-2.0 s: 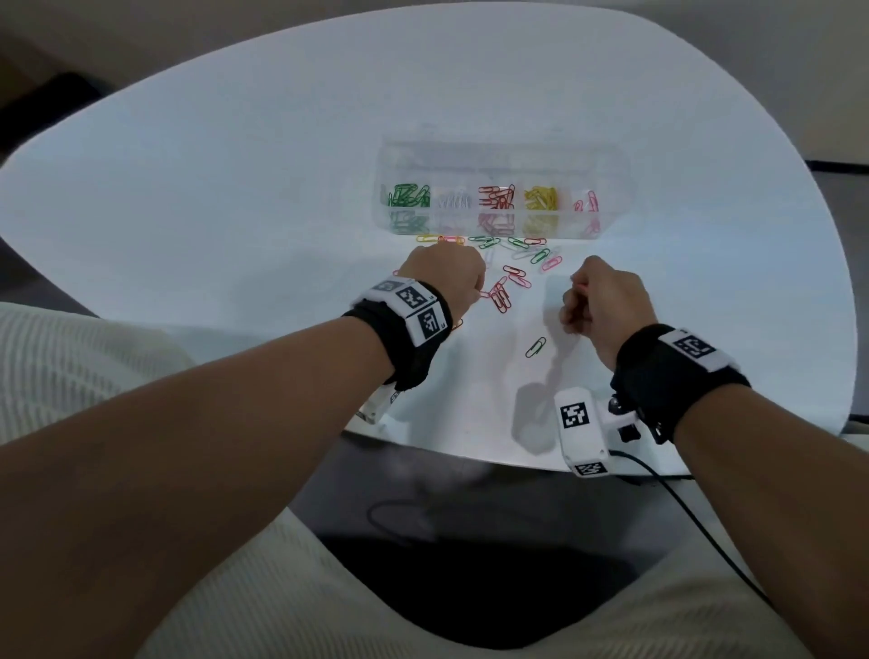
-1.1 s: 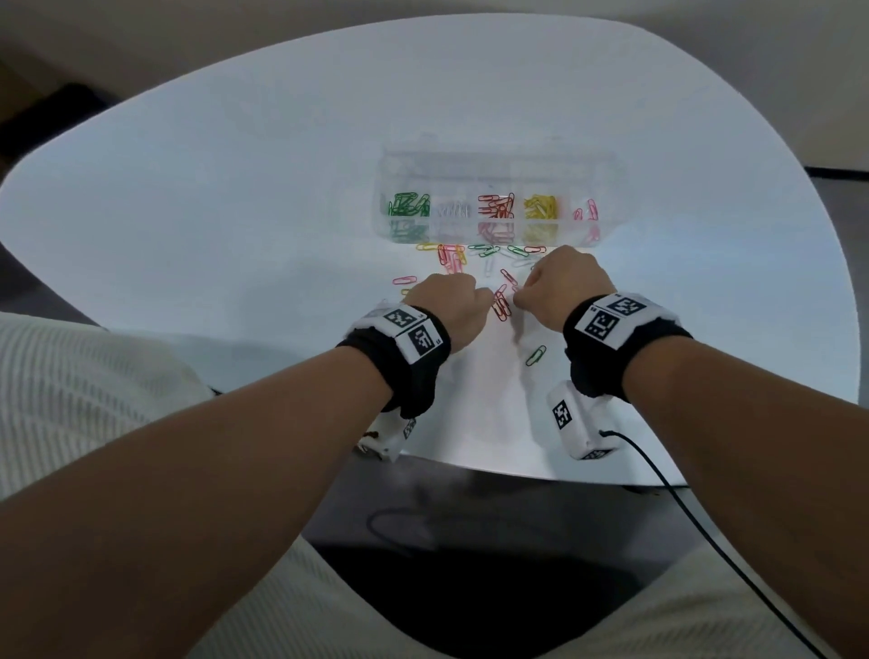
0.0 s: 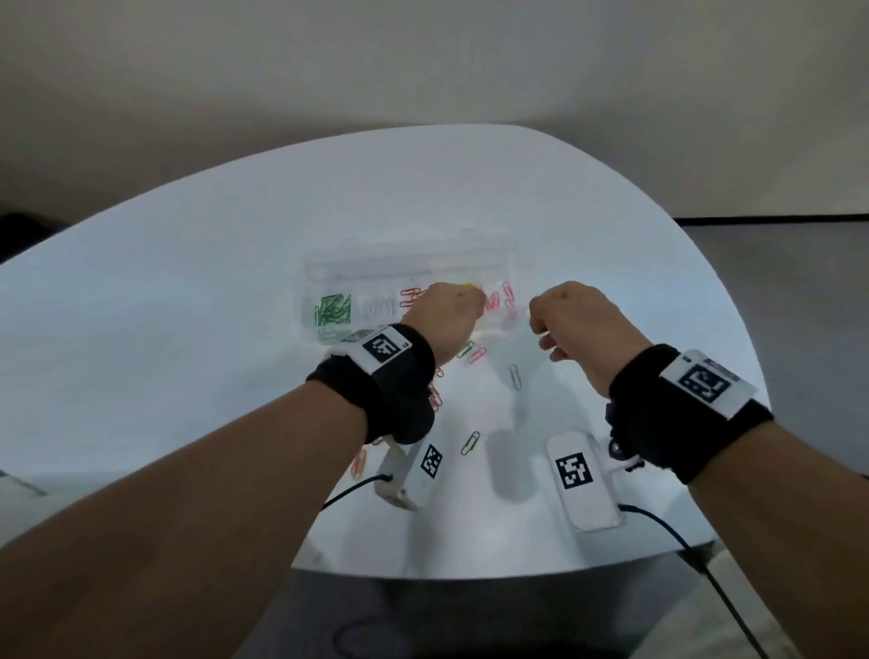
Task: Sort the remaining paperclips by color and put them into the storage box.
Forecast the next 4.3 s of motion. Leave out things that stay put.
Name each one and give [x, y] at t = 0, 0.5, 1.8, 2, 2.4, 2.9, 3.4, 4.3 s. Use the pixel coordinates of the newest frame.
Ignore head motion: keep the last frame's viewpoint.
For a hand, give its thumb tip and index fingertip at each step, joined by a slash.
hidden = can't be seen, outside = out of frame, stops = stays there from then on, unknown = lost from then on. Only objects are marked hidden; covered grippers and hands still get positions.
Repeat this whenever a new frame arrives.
pink paperclip: [477, 356] [477, 356] [477, 356] [477, 356] [477, 356] [477, 356] [481, 378] [481, 388]
left hand: [471, 304]/[470, 317] [479, 282]/[485, 291] [392, 382]/[407, 378] [427, 381]/[443, 374] [437, 364]/[443, 354] [434, 366]/[436, 361] [444, 387]/[436, 380] [450, 351]/[456, 351]
right hand: [534, 314]/[536, 315] [516, 262]/[516, 256] [519, 396]/[510, 401] [505, 406]/[498, 397] [513, 382]/[506, 391] [479, 335]/[478, 327] [482, 376]/[494, 379] [514, 352]/[508, 368]

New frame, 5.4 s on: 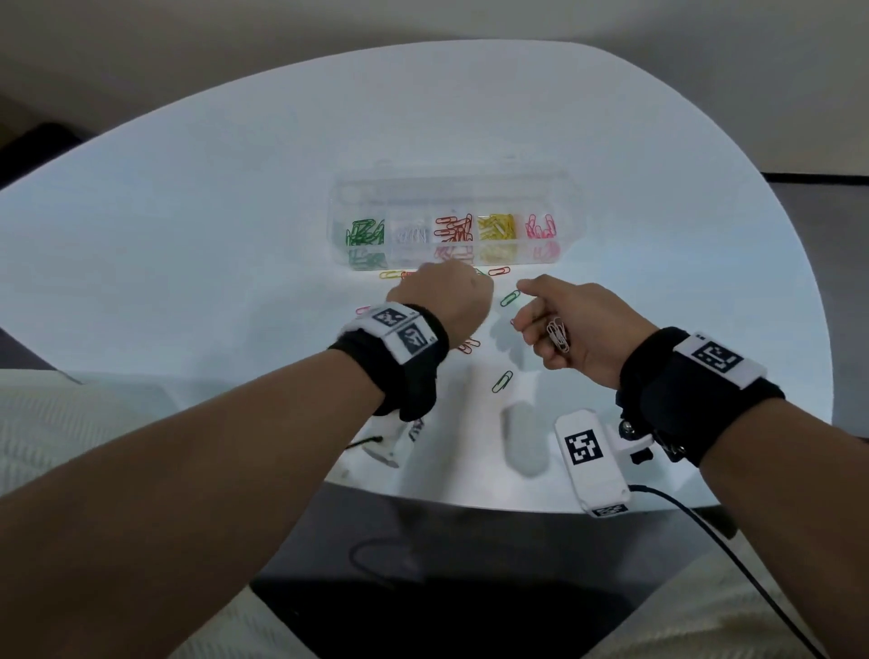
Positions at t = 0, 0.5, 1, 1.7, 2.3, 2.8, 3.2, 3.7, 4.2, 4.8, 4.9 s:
left hand: [472, 282]/[464, 300] [386, 173]/[393, 196] [385, 196]/[396, 209] [437, 236]/[455, 237] [468, 295]/[488, 280] [467, 296]/[470, 300] [474, 303]/[477, 307] [431, 281]/[433, 299] [445, 299]/[449, 295] [458, 309]/[462, 307] [461, 306]/[463, 299]
right hand: [519, 291]/[520, 326] [410, 185]/[421, 219] [397, 142]/[400, 186] [507, 349]/[492, 339] [514, 365]/[497, 368] [513, 284]/[516, 297] [518, 311]/[518, 306] [481, 351]/[500, 360] [540, 312]/[539, 337] [530, 316]/[538, 340] [527, 323]/[528, 341]

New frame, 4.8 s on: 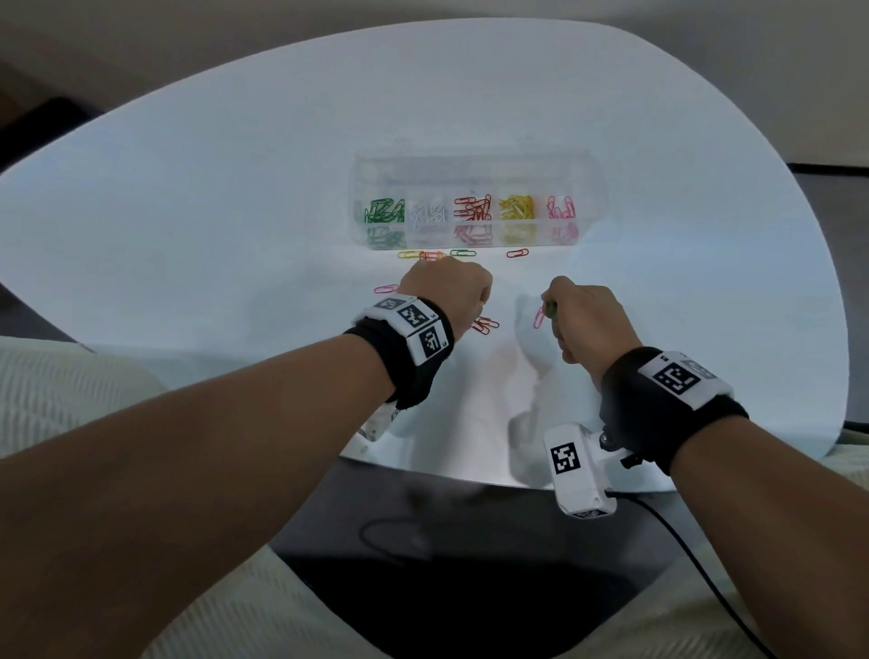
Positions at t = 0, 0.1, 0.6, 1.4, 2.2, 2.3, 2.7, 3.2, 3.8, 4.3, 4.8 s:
green paperclip: [463, 253] [463, 253] [463, 253] [463, 253] [463, 253] [463, 253] [463, 253] [479, 269] [499, 289] [378, 160] hidden
left hand: [477, 289]/[481, 288] [480, 286]/[481, 280] [483, 285]/[484, 290] [449, 183]/[439, 205] [347, 149]/[359, 168] [347, 147]/[355, 161] [379, 147]/[390, 160] [438, 263]/[449, 275] [403, 295]/[416, 281] [400, 291]/[415, 288] [404, 297]/[418, 288]
right hand: [552, 296]/[561, 319] [549, 302]/[550, 320] [545, 310]/[534, 328] [504, 276]/[492, 279] [362, 133]/[370, 164] [373, 122]/[376, 162] [497, 213]/[475, 218] [489, 261]/[450, 248] [504, 288]/[497, 282] [378, 158]/[376, 158] [435, 242]/[420, 244]

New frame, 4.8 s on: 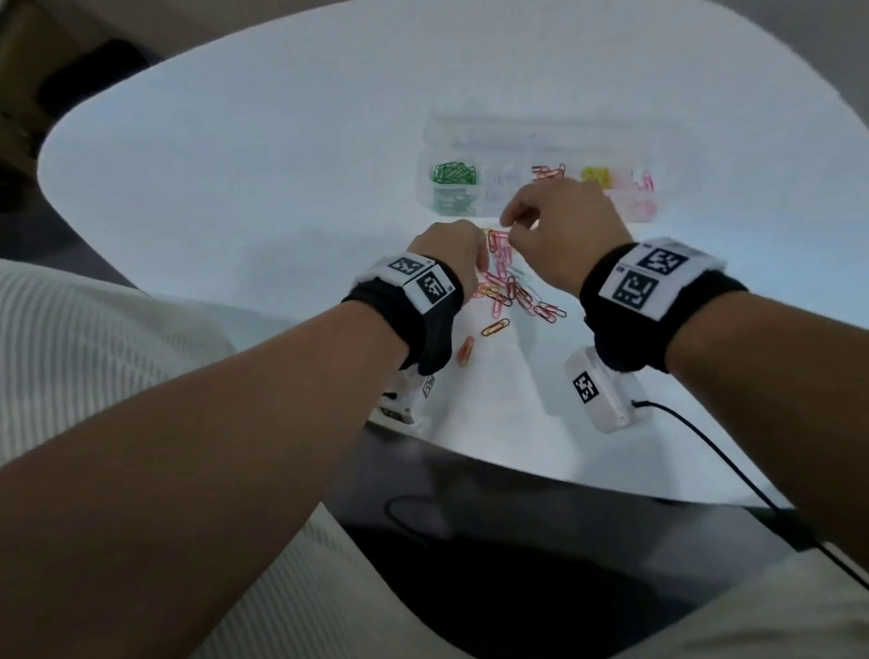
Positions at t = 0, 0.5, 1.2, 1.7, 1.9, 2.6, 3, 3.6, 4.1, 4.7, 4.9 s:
bunch of pink paperclips: hidden hidden hidden hidden [625, 328] hidden hidden hidden hidden [672, 243] [692, 207]
pink paperclip: hidden hidden hidden hidden hidden hidden hidden hidden [575, 312] [614, 311] [614, 311]
left hand: [471, 275]/[487, 267] [480, 289]/[481, 279] [469, 289]/[474, 268] [471, 292]/[473, 265] [471, 271]/[480, 266] [459, 268]/[478, 273] [483, 277]/[487, 272] [506, 223]/[503, 254] [511, 248]/[506, 273] [539, 197]/[557, 211] [589, 171]/[573, 203]
right hand: [517, 219]/[499, 221] [508, 288]/[511, 284] [510, 281]/[538, 282] [592, 296]/[607, 313] [607, 316]/[625, 326] [514, 284]/[533, 274] [517, 299]/[531, 299] [579, 291]/[601, 298] [586, 306]/[586, 295] [650, 185]/[644, 211] [671, 140]/[656, 178]

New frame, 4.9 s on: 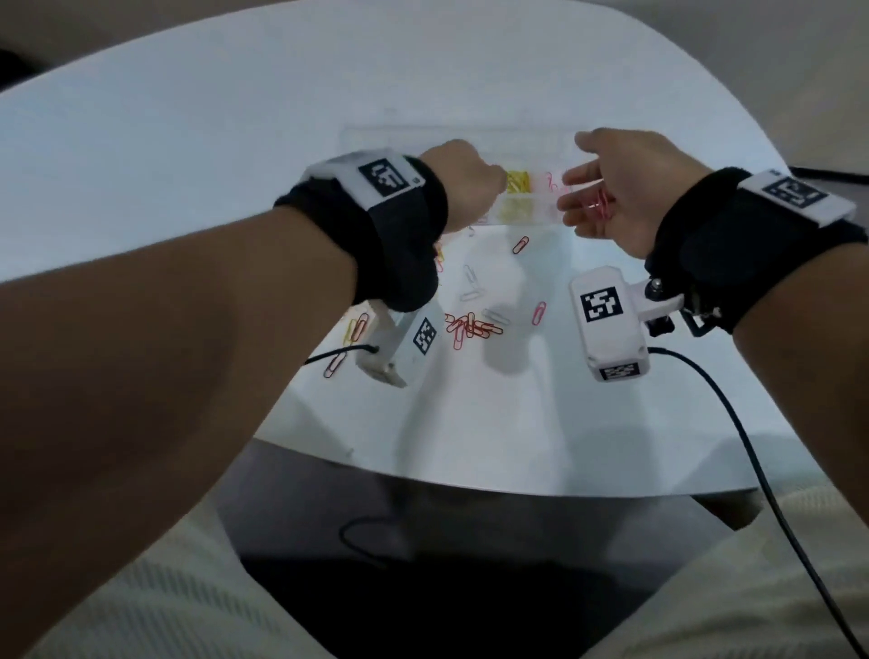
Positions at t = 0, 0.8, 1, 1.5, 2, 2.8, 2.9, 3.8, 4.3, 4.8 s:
left hand: [494, 176]/[482, 209] [606, 114]/[591, 138] [601, 117]/[603, 139] [511, 274]/[515, 276] [471, 336]/[463, 309] [395, 263]/[398, 277] [375, 249]/[385, 260] [386, 253]/[372, 278] [418, 240]/[396, 273] [440, 236]/[463, 260]
right hand: [572, 142]/[563, 180] [679, 120]/[660, 144] [636, 199]/[623, 202] [547, 321]/[535, 305] [526, 339]/[531, 329] [492, 294]/[492, 287] [483, 277]/[468, 264] [429, 259]/[446, 255] [469, 278]/[466, 292] [547, 248]/[558, 251]

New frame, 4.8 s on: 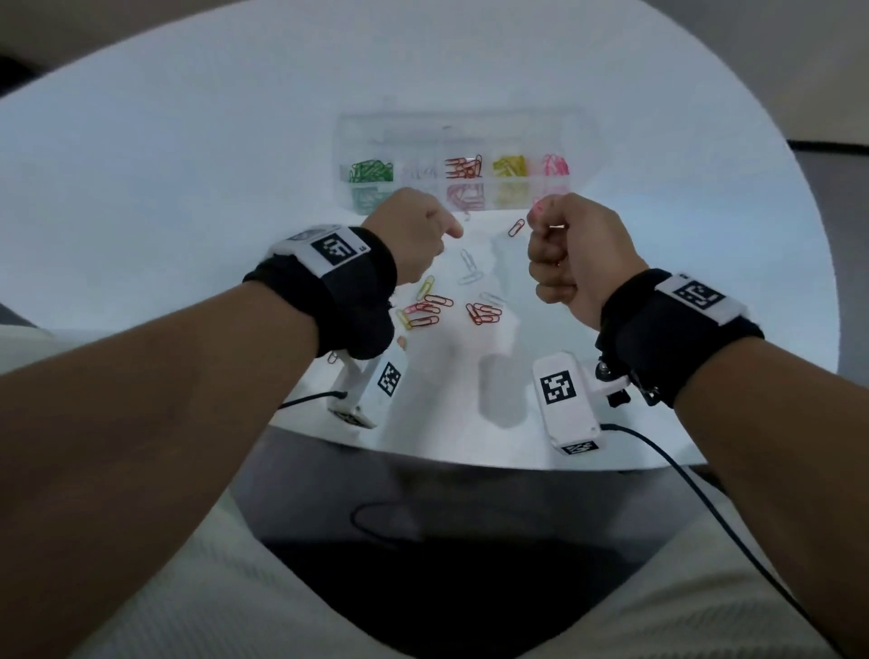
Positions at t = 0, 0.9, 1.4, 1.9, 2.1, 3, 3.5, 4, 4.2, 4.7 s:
left hand: [436, 221]/[459, 244] [527, 119]/[557, 128] [514, 115]/[551, 121] [609, 84]/[596, 104] [574, 84]/[568, 99] [394, 321]/[401, 325] [403, 344]/[410, 329] [399, 321]/[416, 306] [424, 332]/[424, 316] [417, 324]/[426, 311]
right hand: [540, 229]/[551, 231] [599, 118]/[597, 107] [598, 52]/[579, 104] [663, 94]/[639, 111] [629, 131]/[612, 138] [475, 327]/[475, 306] [481, 326]/[482, 326] [510, 305]/[509, 284] [465, 291]/[458, 276] [459, 305]/[473, 301]

